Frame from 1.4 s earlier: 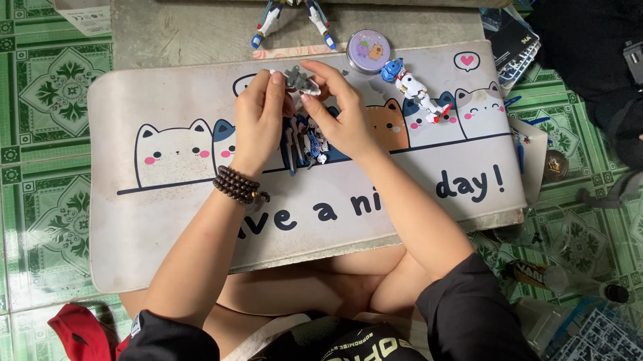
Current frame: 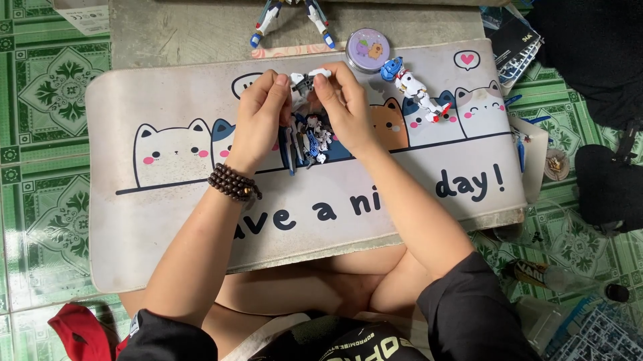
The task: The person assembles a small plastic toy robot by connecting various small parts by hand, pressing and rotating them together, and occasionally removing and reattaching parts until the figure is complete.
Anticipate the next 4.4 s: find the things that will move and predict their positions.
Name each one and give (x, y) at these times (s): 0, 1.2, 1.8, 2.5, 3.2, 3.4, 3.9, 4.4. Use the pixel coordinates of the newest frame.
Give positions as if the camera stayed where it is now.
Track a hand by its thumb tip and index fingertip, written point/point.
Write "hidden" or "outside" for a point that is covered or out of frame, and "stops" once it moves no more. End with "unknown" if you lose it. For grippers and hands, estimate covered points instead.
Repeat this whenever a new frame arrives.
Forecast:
left hand: (282, 79)/(288, 99) (304, 102)/(306, 87) (310, 104)/(295, 97) (311, 106)/(305, 98) (293, 91)/(296, 82) (290, 81)/(296, 65) (302, 96)/(298, 78) (285, 90)/(299, 95)
right hand: (317, 80)/(313, 77) (318, 81)/(310, 69) (311, 92)/(301, 88) (313, 86)/(310, 90) (312, 93)/(307, 65) (315, 99)/(302, 81) (312, 89)/(307, 70) (312, 87)/(305, 71)

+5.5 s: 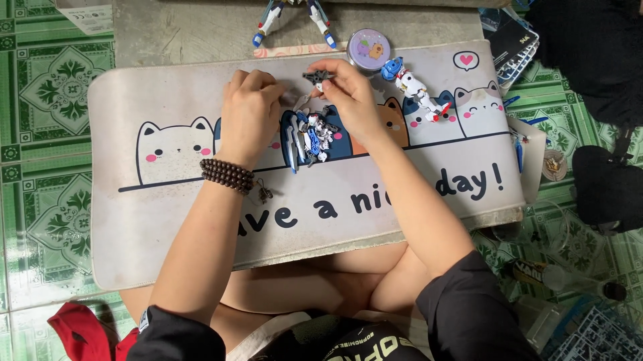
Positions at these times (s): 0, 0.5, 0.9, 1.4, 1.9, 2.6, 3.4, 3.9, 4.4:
grey robot subassembly with white fin: (318, 78) (305, 84) (311, 90) (318, 78) (326, 71) (313, 81) (309, 87) stops
left hand: (274, 97)/(288, 85) (299, 92)/(297, 89) (310, 95)/(307, 92) (306, 86)/(310, 69) (285, 102)/(288, 101) (288, 75)/(285, 76) (294, 85)/(285, 56) (294, 83)/(281, 54) (297, 87)/(285, 57)
right hand: (323, 85)/(313, 68) (319, 80)/(316, 79) (323, 68)/(315, 98) (325, 72)/(322, 92) (334, 67)/(331, 66) (324, 68)/(319, 75) (315, 78)/(308, 78) (313, 82)/(302, 74) (315, 83)/(300, 77)

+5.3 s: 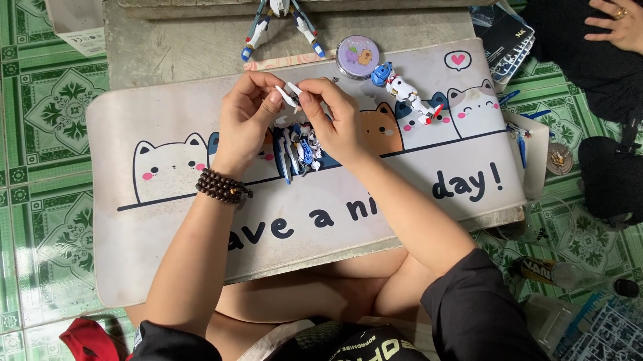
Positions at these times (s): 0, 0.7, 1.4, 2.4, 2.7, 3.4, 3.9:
grey robot subassembly with white fin: (292, 93) (310, 92) (305, 86) (294, 96) (294, 99) (299, 99) (294, 100)
white pointed fin piece: (284, 96) (293, 94) (290, 90) (279, 97) (280, 99) (284, 102) (292, 115)
left hand: (280, 91)/(282, 86) (286, 92)/(288, 87) (293, 99)/(287, 89) (291, 104)/(282, 98) (291, 105)/(284, 99) (297, 98)/(297, 91) (289, 104)/(291, 101)
right hand: (302, 94)/(295, 90) (298, 96)/(299, 84) (301, 99)/(299, 83) (300, 109)/(294, 95) (300, 109)/(294, 96) (305, 98)/(300, 91) (307, 106)/(297, 98)

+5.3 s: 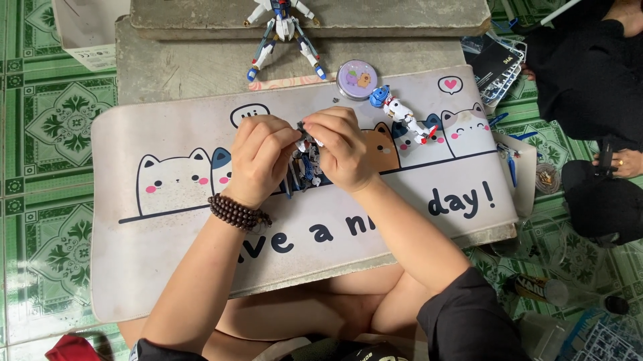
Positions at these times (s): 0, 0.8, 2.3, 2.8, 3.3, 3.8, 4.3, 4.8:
grey robot subassembly with white fin: (303, 132) (298, 128) (304, 125) (300, 128) (302, 129) (305, 131) (310, 131) (318, 129)
white pointed fin piece: (300, 145) (287, 131) (293, 122) (289, 125) (289, 128) (291, 130) (294, 130) (304, 122)
left hand: (301, 134)/(301, 133) (299, 127)/(296, 121) (300, 126)/(293, 128) (292, 128)/(287, 162) (296, 130)/(288, 164) (300, 133)/(291, 163) (284, 124)/(299, 158) (292, 121)/(304, 102)
right hand: (319, 128)/(302, 127) (309, 126)/(298, 118) (305, 128)/(299, 122) (308, 124)/(304, 138) (309, 123)/(312, 150) (314, 132)/(305, 151) (323, 122)/(317, 142) (321, 114)/(322, 143)

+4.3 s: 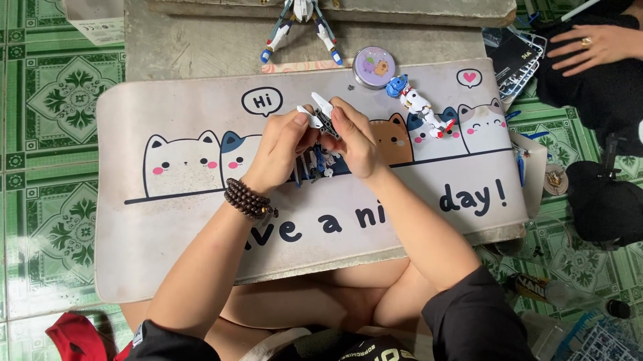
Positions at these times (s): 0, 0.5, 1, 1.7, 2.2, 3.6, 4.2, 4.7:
grey robot subassembly with white fin: (323, 116) (331, 115) (313, 105) (314, 107) (315, 109) (314, 107) (311, 115) (309, 112)
white pointed fin piece: (306, 114) (317, 107) (302, 95) (304, 95) (303, 101) (300, 94) hidden hidden
left hand: (298, 108)/(310, 144) (309, 105)/(322, 86) (299, 97)/(304, 103) (298, 97)/(309, 101) (303, 99)/(317, 98) (290, 98)/(304, 92) (302, 104)/(301, 109) (290, 99)/(293, 101)
right hand: (337, 108)/(329, 129) (335, 99)/(334, 130) (318, 115)/(308, 106) (326, 103)/(318, 107) (331, 99)/(321, 113) (324, 110)/(313, 100) (314, 113)/(314, 123) (321, 110)/(310, 114)

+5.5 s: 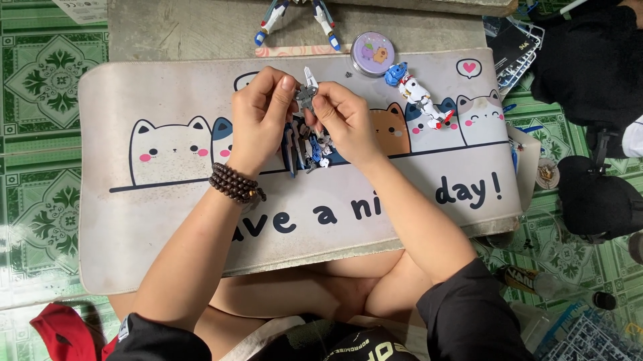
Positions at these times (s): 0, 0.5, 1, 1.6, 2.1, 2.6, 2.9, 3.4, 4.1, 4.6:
grey robot subassembly with white fin: (306, 93) (310, 86) (337, 63) (330, 65) (326, 77) (328, 93) (332, 91) (330, 100) (338, 77) hidden
white pointed fin piece: hidden (297, 77) (329, 50) (324, 48) (322, 64) (337, 100) (334, 101) (340, 111) hidden hidden
left hand: (293, 81)/(294, 94) (281, 80)/(297, 74) (281, 101)/(295, 90) (294, 98)/(302, 90) (297, 91)/(305, 83) (296, 88)/(305, 89) (289, 81)/(300, 80) (295, 82)/(307, 79) (295, 101)/(293, 102) (313, 114)/(319, 86)
right hand: (314, 101)/(307, 104) (319, 94)/(308, 90) (341, 71)/(334, 67) (335, 75)/(332, 68) (333, 85)/(330, 62) (344, 91)/(334, 81) (359, 74)/(339, 81) (353, 72)/(327, 89) (325, 83)/(333, 60) (358, 67)/(355, 58)

